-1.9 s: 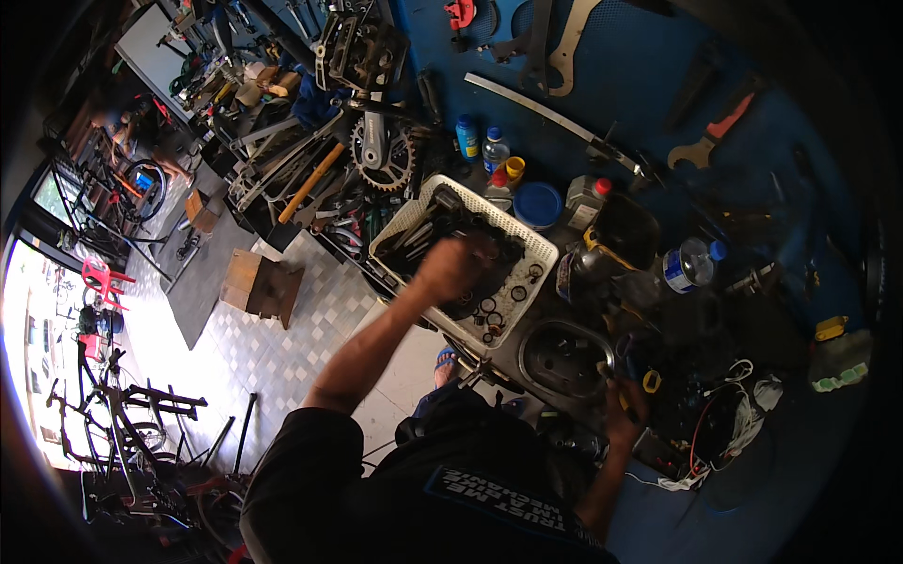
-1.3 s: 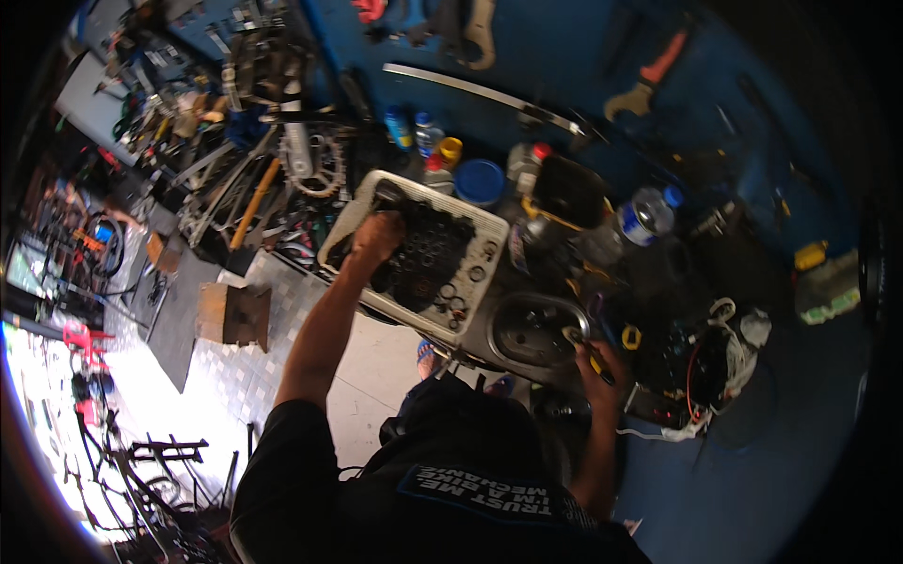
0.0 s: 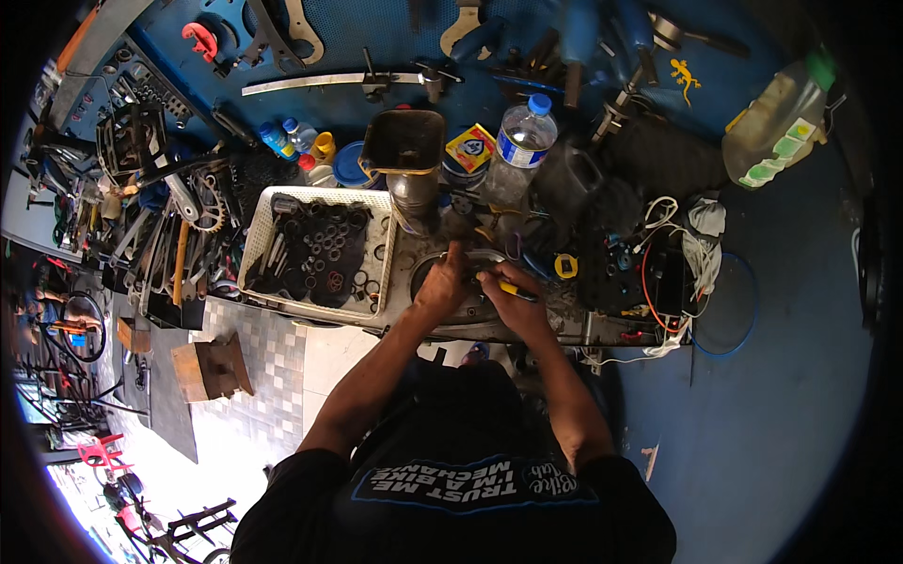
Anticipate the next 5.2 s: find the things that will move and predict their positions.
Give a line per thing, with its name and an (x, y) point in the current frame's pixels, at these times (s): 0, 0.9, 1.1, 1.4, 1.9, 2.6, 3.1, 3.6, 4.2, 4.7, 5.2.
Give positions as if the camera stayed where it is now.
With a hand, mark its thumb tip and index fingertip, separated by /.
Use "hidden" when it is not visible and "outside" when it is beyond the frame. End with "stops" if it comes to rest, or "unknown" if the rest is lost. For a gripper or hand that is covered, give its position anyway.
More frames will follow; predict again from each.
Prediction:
yellow-handled brush: (505, 286) (510, 288) (508, 294) (506, 291) (505, 294) (512, 272) (504, 293) (510, 292) (497, 304) (520, 285) (562, 292)
silver metal ring: (464, 274) (451, 279) (457, 278) (454, 276) (455, 276) (467, 276) (460, 276) (456, 274) (455, 283) (418, 269) (383, 255)
left hand: (468, 276)/(463, 247) (448, 278)/(446, 259) (452, 274)/(456, 265) (450, 270)/(454, 268) (448, 268)/(456, 267) (460, 276)/(465, 267) (460, 282)/(461, 264) (460, 283)/(448, 250) (454, 286)/(453, 264) (463, 295)/(468, 273) (475, 319)/(483, 300)
right hand: (488, 274)/(493, 277) (494, 283)/(500, 284) (496, 284)/(503, 282) (485, 283)/(489, 279) (491, 291)/(498, 283) (497, 265)/(494, 269) (496, 287)/(503, 278) (487, 281)/(489, 277) (480, 297)/(483, 286) (508, 272)/(501, 280) (543, 279)/(542, 285)

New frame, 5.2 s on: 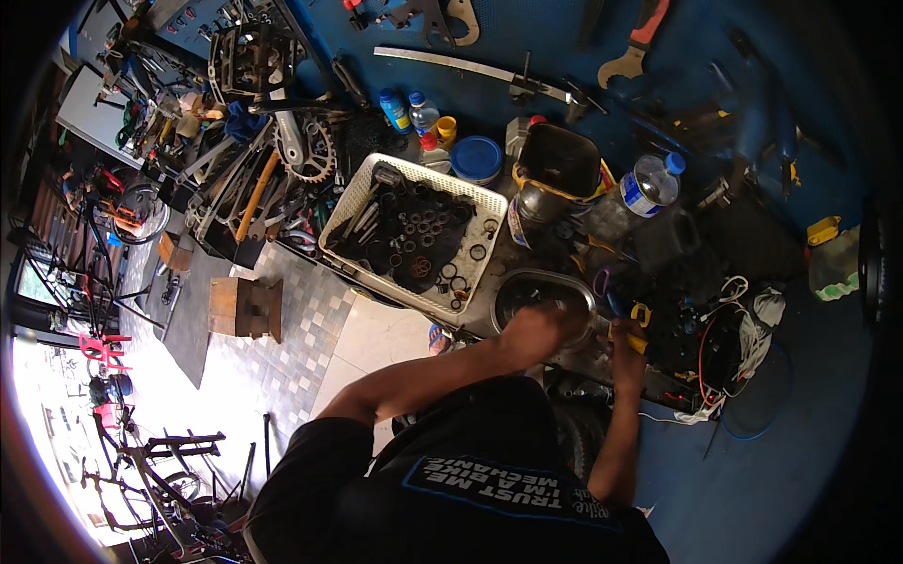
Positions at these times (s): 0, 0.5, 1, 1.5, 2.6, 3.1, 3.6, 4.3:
yellow-handled brush: (629, 338) (618, 334) (616, 340) (611, 344) (579, 329) (579, 333) (580, 331) (581, 323)
silver metal ring: (476, 254) (446, 231) (448, 259) (465, 292) hidden hidden hidden hidden
left hand: (547, 342)/(560, 326) (450, 240)/(453, 232) (446, 264)/(452, 255) (463, 298)/(466, 292) (539, 299)/(544, 287) (538, 300)/(543, 291) (526, 298)/(534, 291) (534, 303)/(533, 289)
right hand: (617, 321)/(613, 326) (607, 321)/(604, 325) (602, 323)/(602, 329) (596, 329)/(597, 328) (571, 309)/(571, 307) (568, 317)/(572, 308) (565, 321)/(571, 311) (566, 307)/(571, 298)

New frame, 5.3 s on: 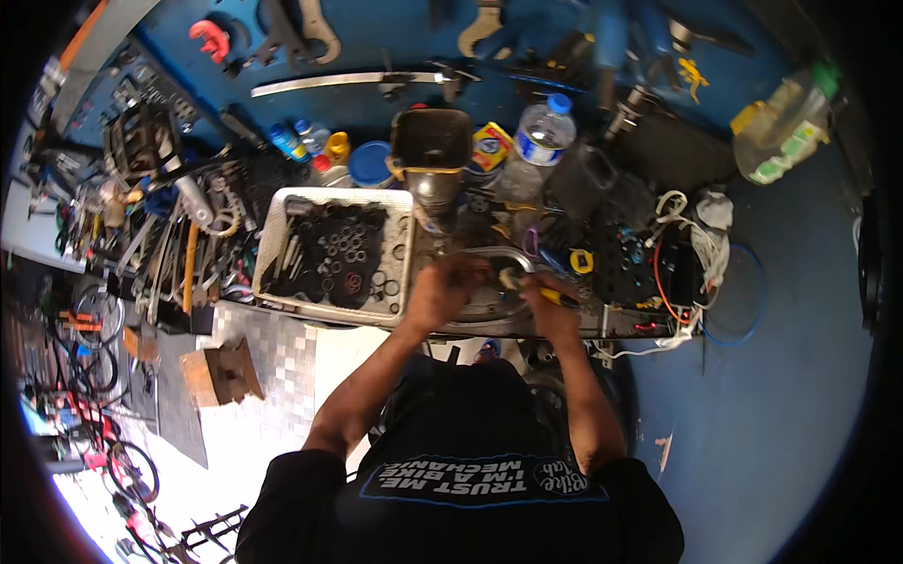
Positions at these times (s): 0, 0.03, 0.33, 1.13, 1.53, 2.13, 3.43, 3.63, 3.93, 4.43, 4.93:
yellow-handled brush: (542, 292) (548, 291) (574, 292) (545, 284) (562, 291) (535, 284) (528, 286) (525, 285) (524, 287) (530, 275) (529, 275)
small orange ring: (478, 275) (486, 276) (442, 280) (357, 287) (374, 276) hidden hidden hidden hidden hidden hidden
left hand: (477, 280)/(481, 267) (487, 283)/(493, 268) (489, 302)/(497, 291) (353, 294)/(360, 290) (369, 281)/(375, 271) (472, 286)/(477, 273) (475, 279)/(474, 267) (474, 275)/(475, 266) (474, 275)/(475, 266) (467, 264)/(464, 254) (482, 280)/(477, 268)
right hand: (528, 282)/(527, 284) (532, 283)/(531, 284) (555, 277)/(551, 278) (528, 275)/(527, 270) (545, 280)/(544, 276) (519, 282)/(526, 271) (506, 282)/(509, 273) (506, 278)/(511, 270) (502, 276)/(505, 278) (513, 268)/(515, 258) (509, 269)/(518, 271)

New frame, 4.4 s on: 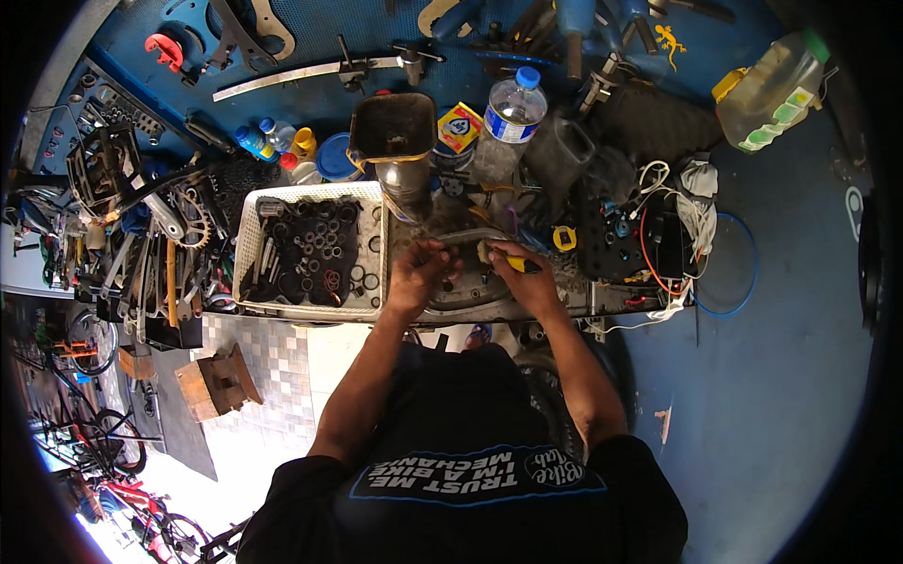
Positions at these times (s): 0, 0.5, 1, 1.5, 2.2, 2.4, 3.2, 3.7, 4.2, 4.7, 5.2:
yellow-handled brush: (511, 261) (510, 261) (517, 269) (512, 273) (512, 266) (505, 272) (506, 278) (508, 274) (521, 265) (517, 274) (531, 278)
metal pivot pin: (449, 252) (460, 262) hidden hidden (454, 263) (455, 266) (460, 260) (464, 258) (464, 262) (460, 264) (391, 259)
left hand: (445, 255)/(441, 245) (462, 270)/(456, 258) (467, 268)/(458, 257) (469, 276)/(463, 263) (456, 271)/(454, 256) (458, 274)/(451, 257) (460, 273)/(458, 259) (467, 266)/(464, 249) (468, 272)/(463, 256) (457, 270)/(457, 255) (487, 282)/(490, 259)
right hand: (492, 255)/(493, 244) (489, 256)/(497, 257) (492, 265)/(498, 260) (494, 271)/(500, 263) (486, 266)/(491, 261) (482, 268)/(485, 258) (495, 277)/(498, 265) (498, 272)/(501, 264) (495, 263)/(498, 256) (492, 268)/(494, 261) (515, 270)/(516, 263)

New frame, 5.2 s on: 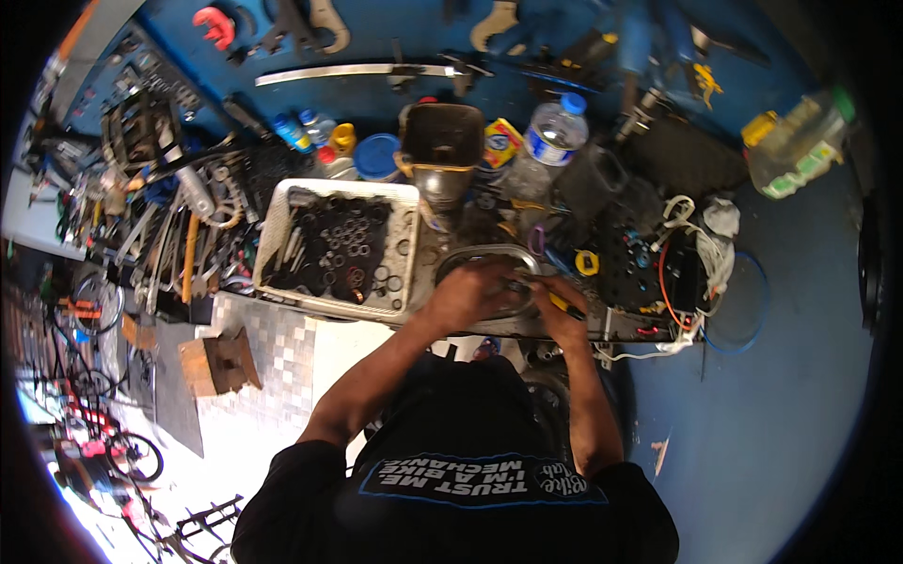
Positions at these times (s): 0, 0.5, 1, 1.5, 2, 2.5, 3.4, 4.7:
yellow-handled brush: (552, 299) (569, 303) (546, 298) (540, 304) (554, 298) (551, 299) (534, 282) (539, 288)
metal pivot pin: (418, 263) (355, 251) (300, 240) (300, 243) hidden hidden hidden hidden
left hand: (512, 298)/(517, 275) (502, 307)/(507, 292) (309, 264)/(307, 255) (295, 272)/(290, 270) (387, 274)/(380, 272) (475, 286)/(480, 268) (481, 266)/(483, 257) (481, 277)/(482, 270)
right hand: (537, 289)/(540, 283) (552, 294)/(553, 290) (529, 289)/(532, 280) (522, 294)/(526, 285) (538, 289)/(541, 281) (536, 292)/(539, 281) (513, 270)/(514, 273) (516, 282)/(518, 276)

